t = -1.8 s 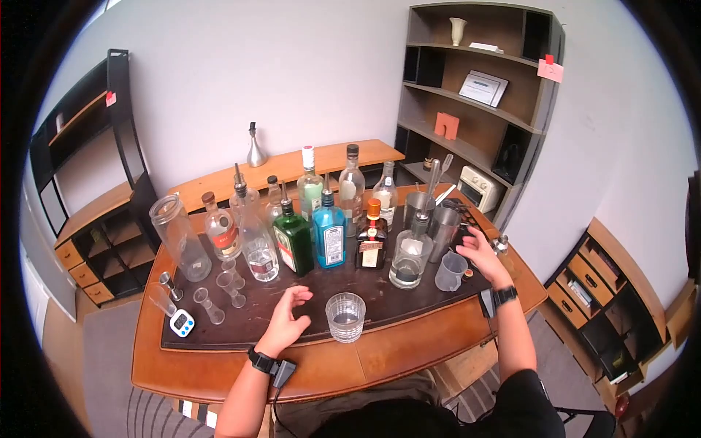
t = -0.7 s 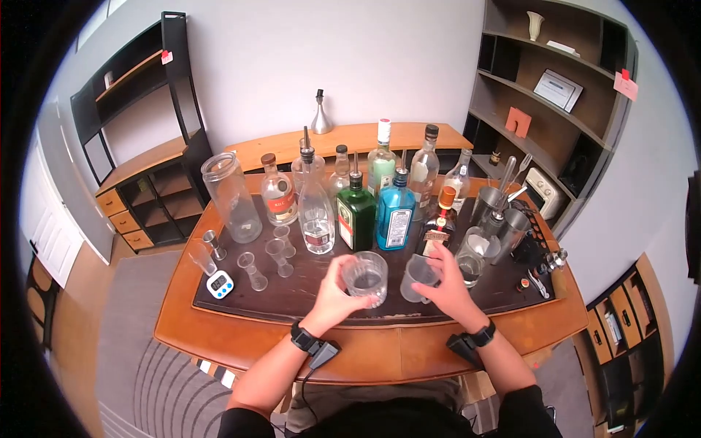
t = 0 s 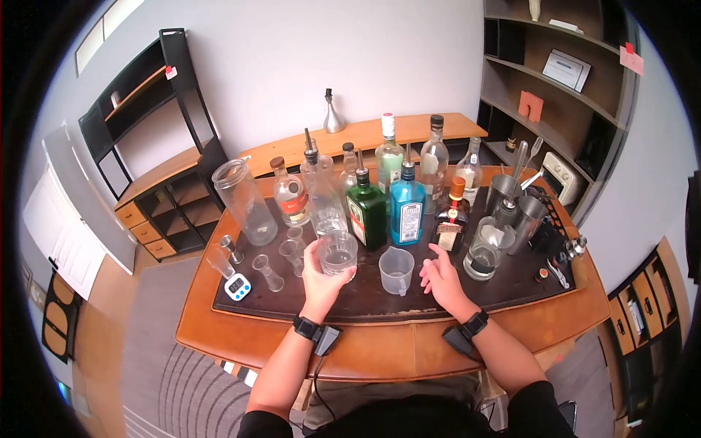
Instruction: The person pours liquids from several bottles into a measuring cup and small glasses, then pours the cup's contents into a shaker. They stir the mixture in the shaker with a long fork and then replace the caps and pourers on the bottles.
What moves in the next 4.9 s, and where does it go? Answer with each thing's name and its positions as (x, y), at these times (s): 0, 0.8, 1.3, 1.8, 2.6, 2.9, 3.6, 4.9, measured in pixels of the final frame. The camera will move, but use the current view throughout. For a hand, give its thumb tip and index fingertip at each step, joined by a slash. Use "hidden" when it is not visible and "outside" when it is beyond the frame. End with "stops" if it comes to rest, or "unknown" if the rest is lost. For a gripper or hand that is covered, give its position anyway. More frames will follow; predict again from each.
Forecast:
ribbed glass tumbler: (337, 253) (347, 255) (361, 250) (364, 238) (362, 224) (372, 226) (393, 232) (344, 260)
left hand: (353, 269)/(323, 241) (361, 271)/(331, 242) (364, 269)/(344, 233) (357, 257)/(349, 218) (350, 243)/(357, 204) (354, 241)/(372, 210) (393, 255)/(419, 245) (357, 276)/(328, 242)
right hand: (426, 262)/(429, 245) (418, 270)/(430, 244) (417, 274)/(430, 244) (417, 277)/(428, 245) (416, 278)/(427, 245) (417, 278)/(427, 245) (416, 277)/(428, 244) (429, 268)/(434, 244)

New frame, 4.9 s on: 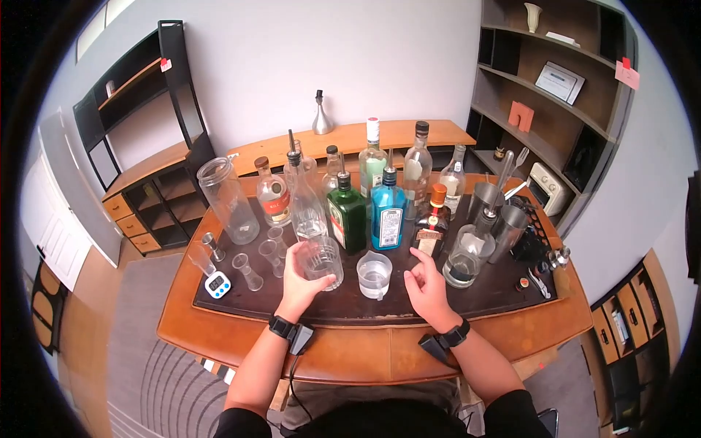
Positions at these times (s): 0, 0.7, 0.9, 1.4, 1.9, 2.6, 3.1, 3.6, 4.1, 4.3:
ribbed glass tumbler: (321, 263) (385, 319) (442, 314) (499, 278) (494, 269) stops
steel shaker tin: (508, 231) (508, 231) (508, 231) (508, 231) (508, 231) (508, 231) (508, 231) (512, 225) (524, 261) (442, 296)
left hand: (334, 279)/(307, 243) (356, 318)/(358, 282) (349, 289)/(348, 283) (354, 291)/(354, 286) (352, 290)/(352, 285) (334, 273)/(340, 269) (337, 272)/(337, 284) (340, 275)/(330, 293) (347, 285)/(337, 274) (392, 332)/(386, 276)
right hand: (407, 274)/(412, 250) (369, 347)/(395, 295) (423, 337)/(453, 296) (483, 290)/(512, 270) (501, 282)/(511, 274) (414, 264)/(423, 279) (499, 246)/(504, 246) (502, 225)/(537, 201) (525, 258)/(577, 206) (435, 309)/(486, 231)

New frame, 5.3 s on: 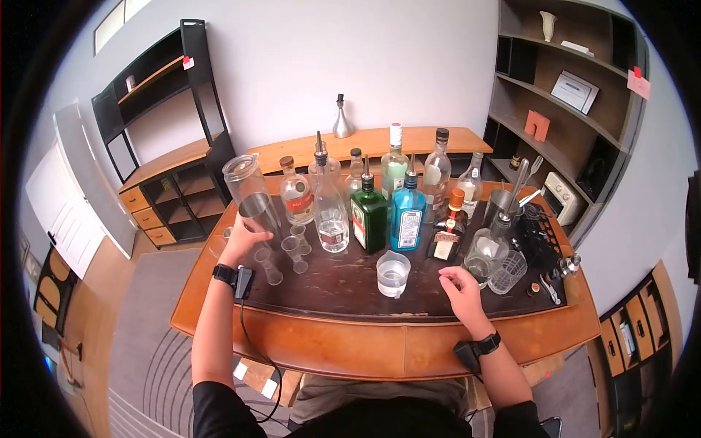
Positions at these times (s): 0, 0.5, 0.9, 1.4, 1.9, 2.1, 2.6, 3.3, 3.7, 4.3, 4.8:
metal pour spout with black stopper: (367, 175) (367, 175) (367, 175) (365, 178) (366, 176) (366, 177) (365, 177) (363, 173) (362, 163) (406, 199) (441, 273)
left hand: (269, 234)/(253, 211) (267, 241)/(252, 220) (329, 219)/(323, 199) (376, 181)/(367, 179) (374, 179)/(365, 175) (374, 178)/(367, 173) (375, 177)/(368, 177) (372, 172)/(370, 176) (370, 166)/(365, 173) (414, 207)/(408, 191) (437, 280)/(445, 262)
right hand: (441, 280)/(441, 273) (442, 281)/(440, 275) (431, 289)/(431, 286) (435, 288)/(435, 285) (433, 289)/(434, 285) (434, 289)/(434, 286) (433, 291)/(434, 286) (431, 295)/(432, 289) (430, 296)/(431, 291) (433, 291)/(435, 282) (451, 281)/(455, 276)

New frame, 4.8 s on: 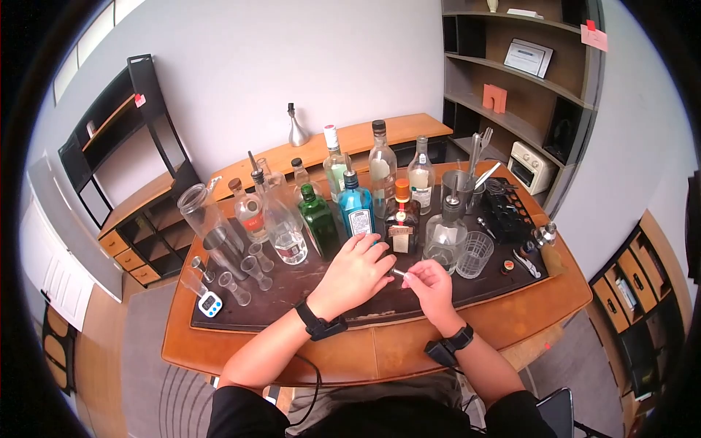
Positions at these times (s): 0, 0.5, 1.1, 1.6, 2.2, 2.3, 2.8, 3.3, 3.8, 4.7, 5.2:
clear plastic measuring cup: (349, 277) (349, 277) (349, 277) (349, 277) (349, 277) (349, 277) (349, 277) (349, 277) (349, 277) (349, 277) (366, 279)
metal pour spout with black stopper: (393, 270) (391, 264) (394, 270) (406, 268) (480, 147) (480, 146) (470, 153) (460, 160) (458, 168) stops
left hand: (388, 279)/(392, 259) (311, 264)/(307, 234) (309, 277)/(310, 275) (305, 282)/(305, 281) (308, 285)/(307, 283) stops
right hand: (406, 276)/(410, 271) (411, 271)/(415, 268) (415, 270)/(419, 268) (424, 268)/(427, 266) (496, 126)/(494, 127) (486, 124)/(485, 126) (468, 129)/(473, 133) (454, 143)/(456, 141) (382, 265)/(394, 268) (360, 315)/(349, 301) (383, 278)/(380, 283)

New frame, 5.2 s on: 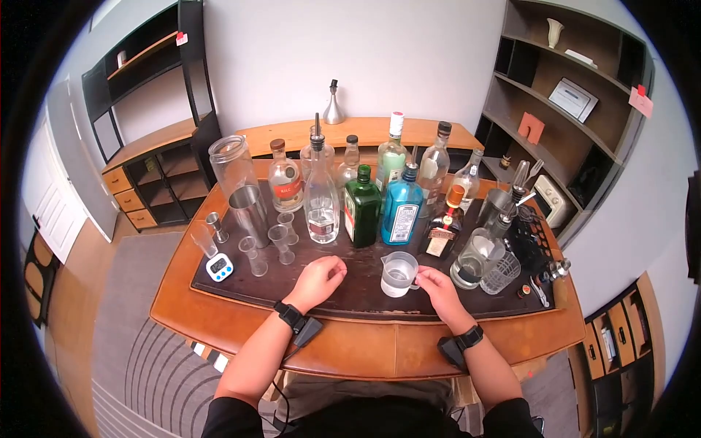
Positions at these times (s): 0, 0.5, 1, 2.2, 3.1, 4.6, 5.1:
clear plastic measuring cup: (399, 274) (404, 274) (413, 206) (395, 178) (393, 175) stops
right hand: (418, 277)/(413, 281) (425, 272)/(424, 274) (440, 196)/(436, 201) (404, 157)/(405, 166) (398, 152)/(405, 162) (390, 146)/(402, 156) (388, 145)/(402, 153)

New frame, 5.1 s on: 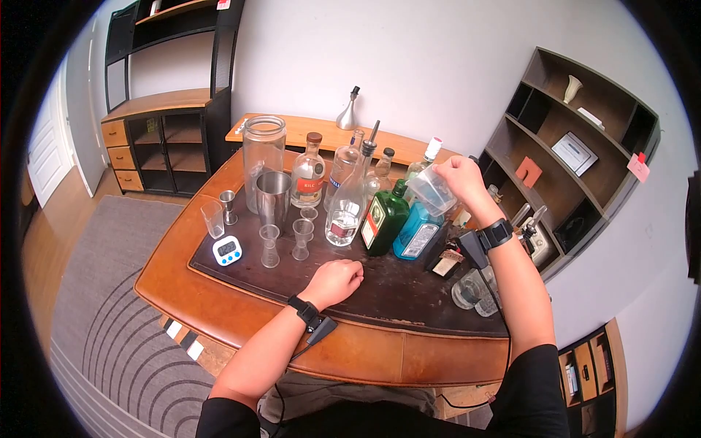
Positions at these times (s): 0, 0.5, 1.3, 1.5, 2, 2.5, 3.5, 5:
clear plastic measuring cup: (432, 191) (431, 192) (412, 270) (405, 280) (397, 282) stops
right hand: (434, 167)/(442, 178) (435, 170)/(444, 181) (435, 261)/(434, 263) (425, 274)/(424, 276) (415, 284)/(414, 282) (414, 285)/(415, 279) (429, 274)/(442, 261) (416, 270)/(435, 249)

